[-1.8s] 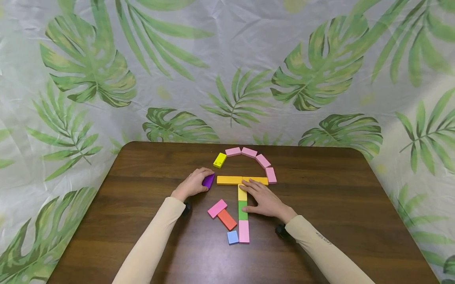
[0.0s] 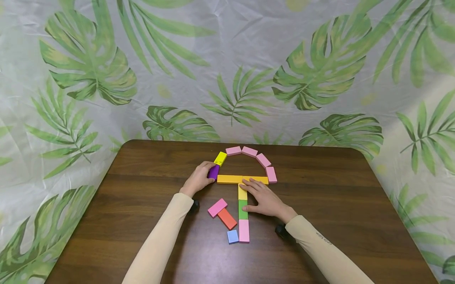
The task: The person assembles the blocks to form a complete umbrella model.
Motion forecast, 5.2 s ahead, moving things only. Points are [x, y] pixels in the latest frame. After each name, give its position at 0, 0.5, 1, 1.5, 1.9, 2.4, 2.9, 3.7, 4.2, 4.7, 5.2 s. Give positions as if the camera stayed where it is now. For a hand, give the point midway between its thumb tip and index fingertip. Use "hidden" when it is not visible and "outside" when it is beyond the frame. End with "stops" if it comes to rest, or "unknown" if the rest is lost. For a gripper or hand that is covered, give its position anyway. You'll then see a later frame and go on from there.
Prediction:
small light blue square block: [232, 237] [232, 237] [232, 237] [233, 237] [224, 237] [198, 223] hidden hidden [197, 223] stops
red rectangular block: [227, 219] [227, 219] [227, 219] [227, 219] [227, 219] [227, 219] [227, 219] [226, 230] [228, 250] [232, 253] [234, 256]
left hand: [219, 171] [217, 177] [225, 209] [236, 236] [226, 235] [202, 222] [228, 218] [229, 228] [232, 248] [236, 254] [236, 256]

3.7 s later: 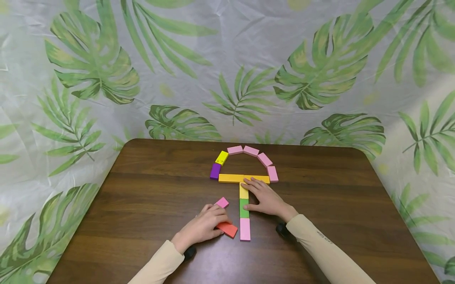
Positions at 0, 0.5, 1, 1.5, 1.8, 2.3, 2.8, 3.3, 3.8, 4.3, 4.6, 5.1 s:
red rectangular block: [227, 229] [229, 248] [233, 251] [235, 254] [237, 251] stops
bright pink rectangular block: [221, 204] [221, 204] [221, 204] [221, 204] [221, 204] [221, 204] [221, 204] [219, 206] [220, 207] [216, 216] [213, 226] [212, 247]
left hand: [231, 227] [233, 246] [237, 253] [237, 254] [240, 253] [240, 253] [233, 238] [224, 207] [223, 206] [220, 214] [218, 224] [215, 243]

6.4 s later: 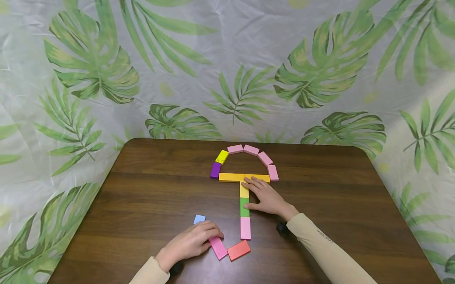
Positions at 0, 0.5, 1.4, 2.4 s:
small light blue square block: [200, 219] [200, 219] [208, 227] hidden
left hand: [221, 238] [212, 225] [213, 225] unknown

